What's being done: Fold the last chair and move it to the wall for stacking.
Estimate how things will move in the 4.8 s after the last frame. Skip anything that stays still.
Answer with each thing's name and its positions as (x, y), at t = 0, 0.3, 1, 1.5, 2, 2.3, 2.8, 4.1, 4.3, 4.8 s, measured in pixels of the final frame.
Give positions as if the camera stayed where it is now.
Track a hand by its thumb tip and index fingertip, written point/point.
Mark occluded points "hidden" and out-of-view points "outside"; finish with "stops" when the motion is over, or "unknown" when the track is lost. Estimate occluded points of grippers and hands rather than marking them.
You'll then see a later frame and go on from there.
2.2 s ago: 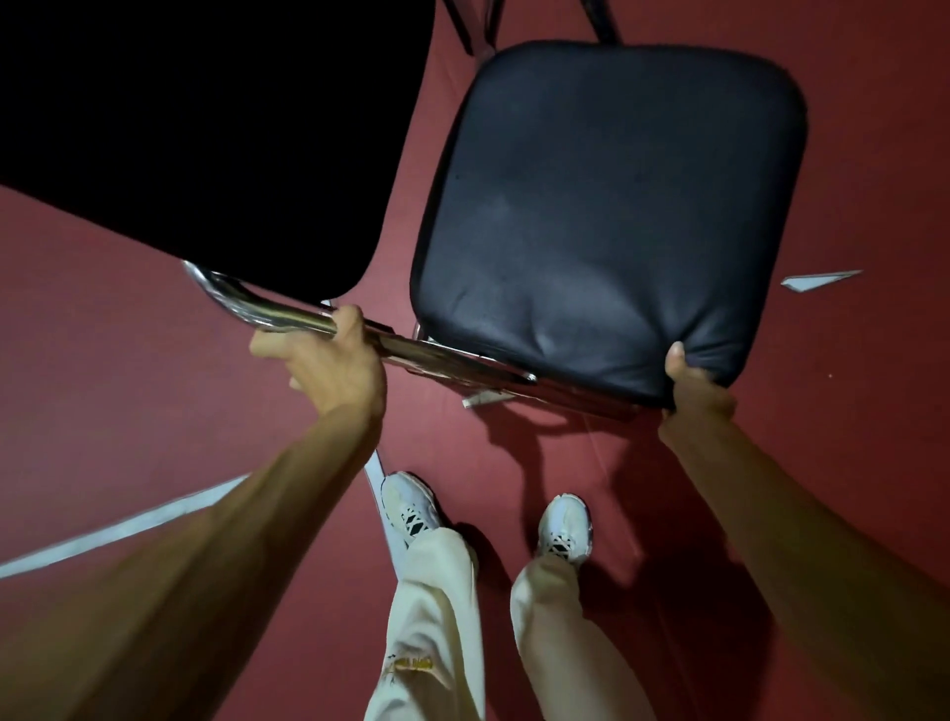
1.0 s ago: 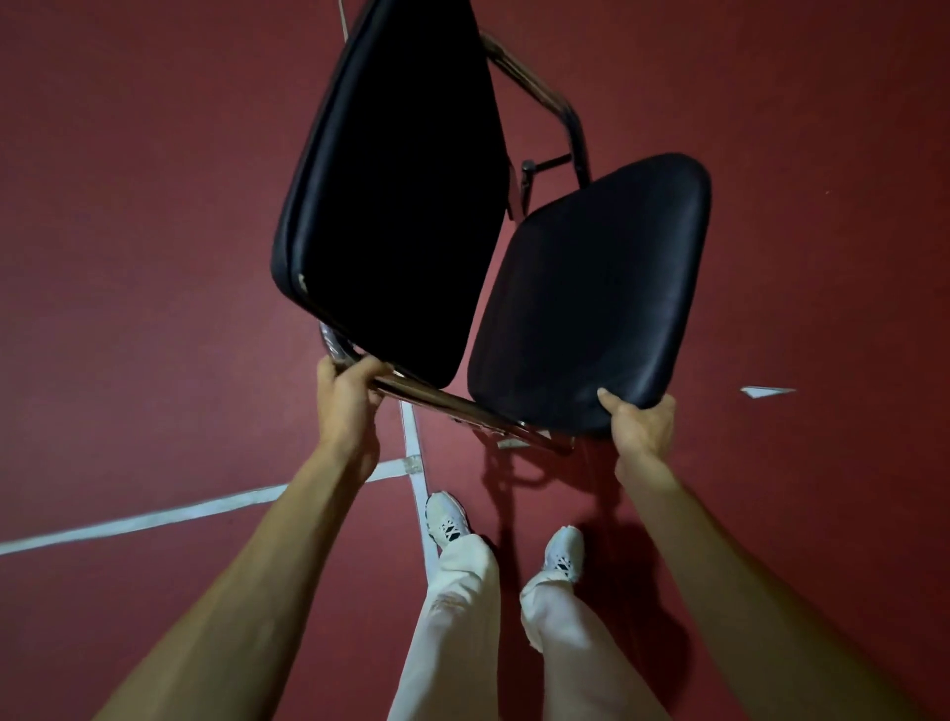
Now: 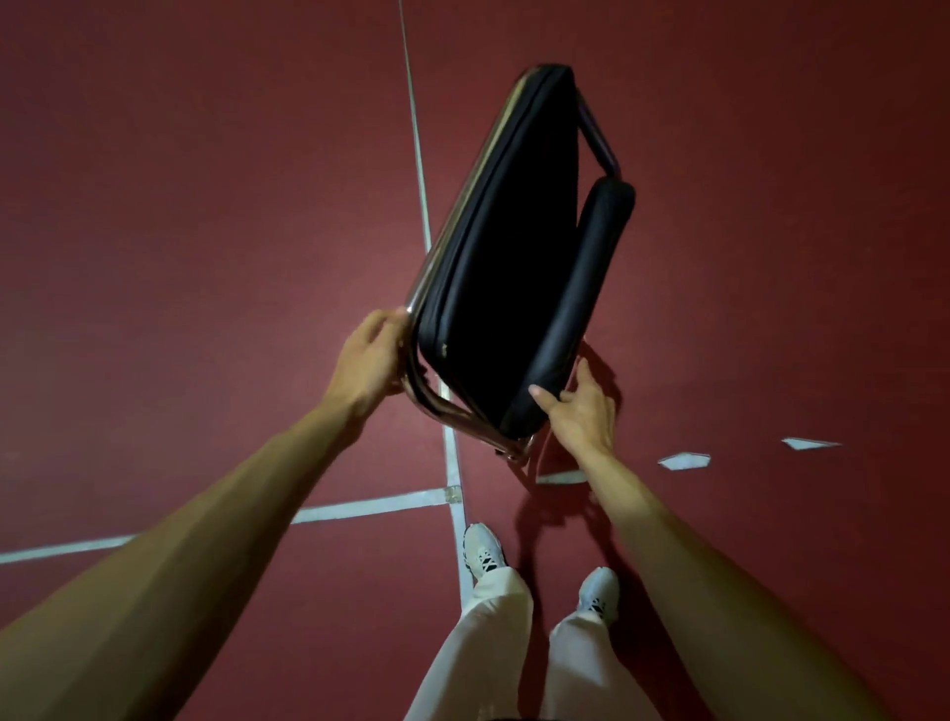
black padded folding chair with chrome frame: (520, 275) (515, 253) (521, 195) (528, 195) (568, 204) (613, 214) (658, 143) outside outside outside
left hand: (403, 306)/(417, 323) (424, 232)/(439, 281) (498, 185)/(473, 184) (511, 166)/(492, 200) (577, 137)/(539, 205) (645, 152)/(606, 218) (714, 35)/(670, 139) outside outside outside
right hand: (534, 385)/(584, 357) (507, 387)/(564, 344) (540, 308)/(572, 264) (582, 256)/(572, 219) (618, 222)/(598, 211) (658, 218)/(628, 209) (681, 151)/(646, 152) outside outside outside

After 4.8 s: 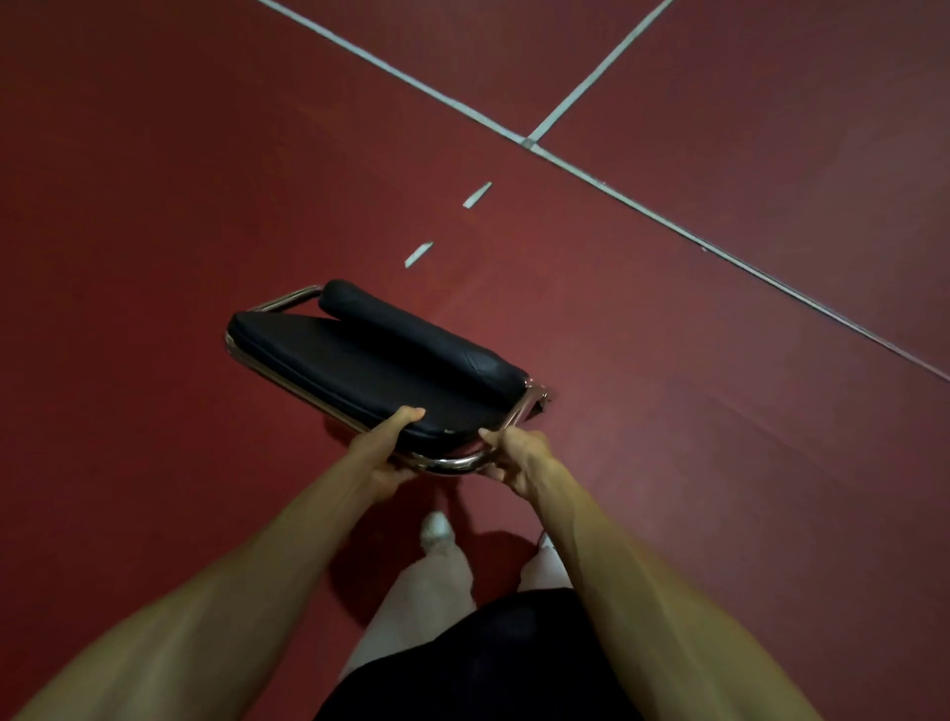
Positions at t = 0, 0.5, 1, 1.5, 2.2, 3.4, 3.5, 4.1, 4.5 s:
black padded folding chair with chrome frame: (389, 372) (310, 512) (215, 710) outside outside outside outside outside outside
left hand: (429, 415)/(423, 422) (332, 579)/(346, 571) outside outside outside outside outside outside unknown
right hand: (480, 443)/(485, 435) (405, 621)/(403, 617) outside outside outside outside outside outside unknown

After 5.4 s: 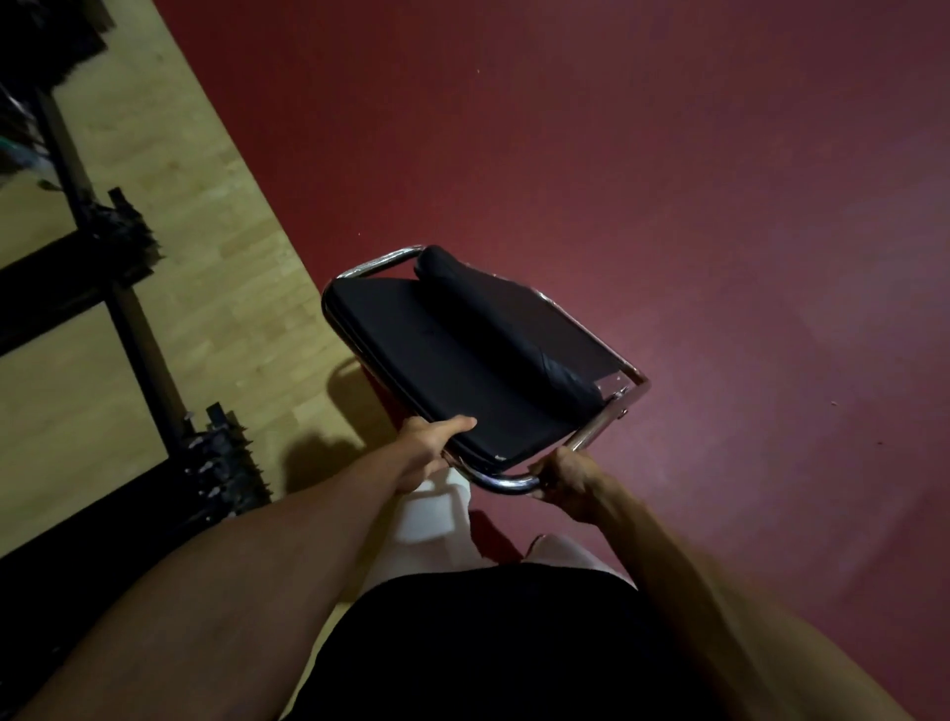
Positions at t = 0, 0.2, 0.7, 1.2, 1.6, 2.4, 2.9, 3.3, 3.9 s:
black padded folding chair with chrome frame: (478, 360) (512, 425) (483, 561) (392, 703) outside outside outside outside outside
left hand: (477, 423)/(463, 425) (532, 500)/(519, 498) (494, 655)/(477, 630) outside outside outside outside outside outside
right hand: (527, 480)/(520, 481) (587, 529)/(576, 520) (560, 673)/(547, 704) outside outside outside outside outside outside

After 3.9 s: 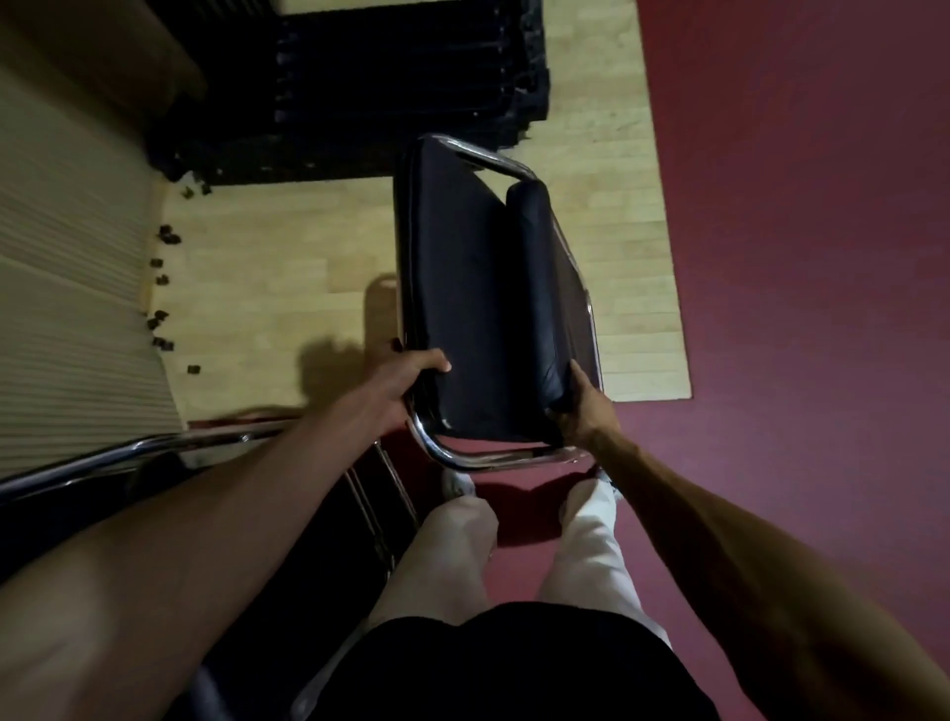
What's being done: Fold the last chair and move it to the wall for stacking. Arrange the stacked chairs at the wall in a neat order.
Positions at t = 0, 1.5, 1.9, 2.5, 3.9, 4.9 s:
black padded folding chair with chrome frame: (497, 305) (283, 542) (209, 620) (171, 670) outside (270, 700)
left hand: (451, 374)/(446, 355) (243, 668)/(220, 648) outside outside outside outside
right hand: (545, 413)/(574, 361) (383, 570)/(395, 500) (325, 635)/(338, 559) (302, 681)/(320, 592) (235, 590)/(235, 579) outside

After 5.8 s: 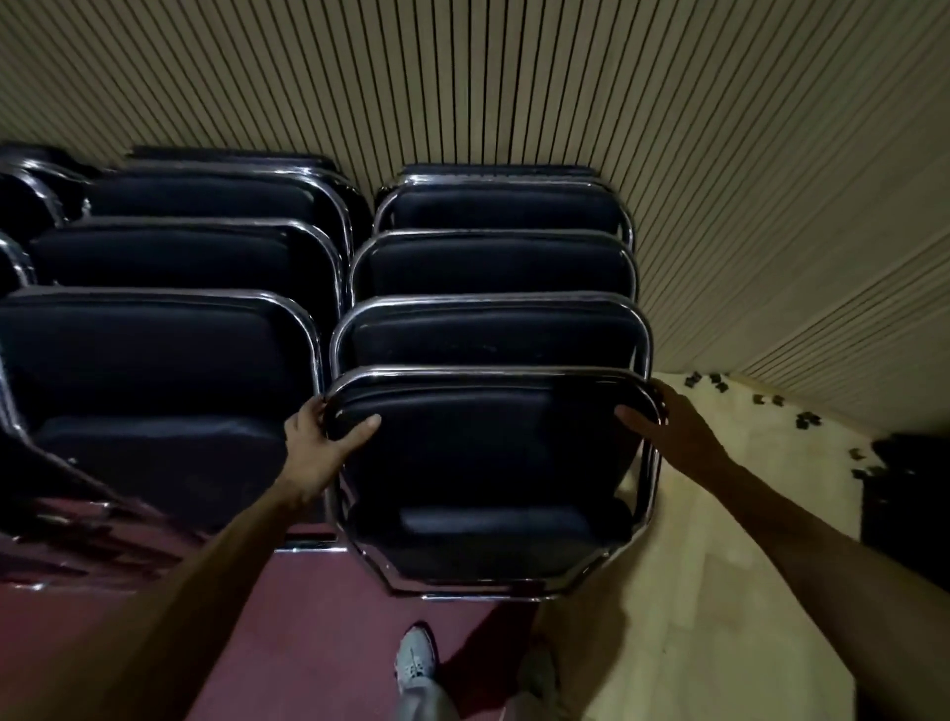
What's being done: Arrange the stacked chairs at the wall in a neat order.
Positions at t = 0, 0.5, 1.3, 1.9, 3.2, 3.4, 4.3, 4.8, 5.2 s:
black padded folding chair with chrome frame: (490, 479) (495, 495) (502, 487) (504, 495) (530, 502) stops
black padded folding chair with chrome frame: (163, 416) (163, 416) (163, 416) (163, 416) (163, 416) (163, 416) (190, 401) (186, 411) (202, 401)
left hand: (382, 421)/(338, 401) (368, 432)/(335, 424) (386, 417)/(375, 416) (373, 426)/(339, 426) outside outside (18, 314)/(18, 300) (4, 309)/(31, 308) (36, 305)/(44, 300)
right hand: (617, 416)/(628, 394) (624, 421)/(647, 420) (626, 399)/(649, 395) (613, 408)/(651, 391) (158, 451)/(213, 415) (191, 394)/(253, 364) (190, 322)/(275, 290) (180, 329)/(274, 313) (197, 310)/(283, 294)

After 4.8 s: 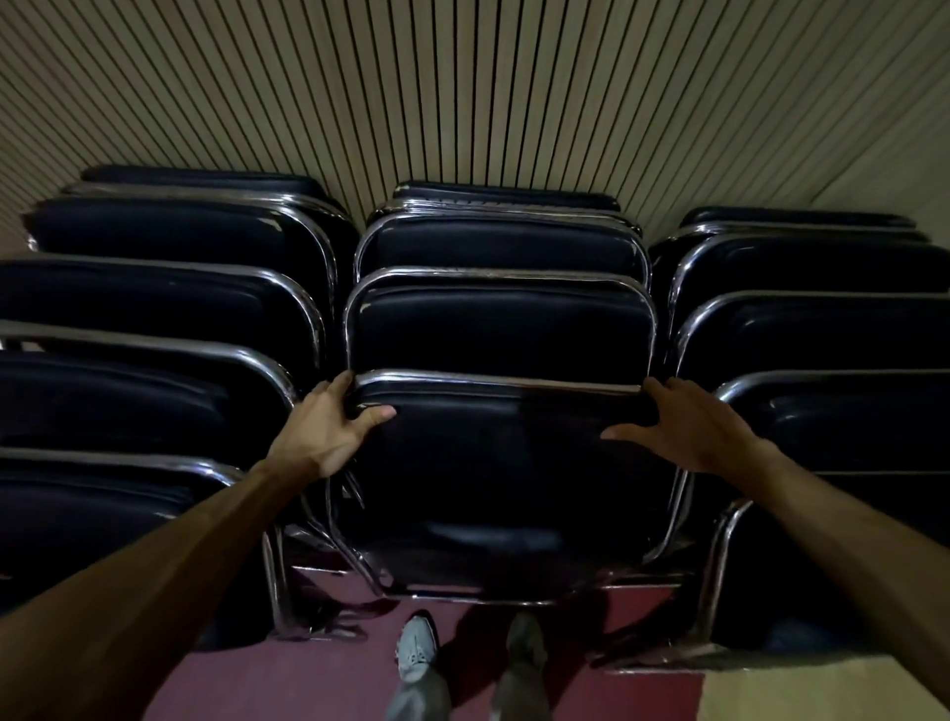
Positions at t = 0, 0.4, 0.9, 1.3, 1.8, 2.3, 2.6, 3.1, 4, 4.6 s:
black padded folding chair with chrome frame: (502, 491) (501, 475) (497, 482) (501, 483) (493, 487) (483, 506) (496, 520) stops
black padded folding chair with chrome frame: (126, 557) (126, 557) (126, 557) (126, 557) (126, 557) (126, 557) (126, 557) (126, 557) (126, 557) (161, 560)
left hand: (396, 401)/(367, 383) (393, 385)/(374, 373) (391, 389)/(367, 372) (391, 386)/(361, 378) (399, 387)/(370, 371) (360, 425)/(344, 405) (283, 524)/(280, 490) outside outside outside
right hand: (604, 429)/(640, 394) (592, 399)/(626, 367) (592, 418)/(632, 392) (584, 398)/(626, 366) (575, 404)/(627, 375) (564, 445)/(602, 412) (536, 513)/(561, 461) outside outside (102, 535)/(261, 498)

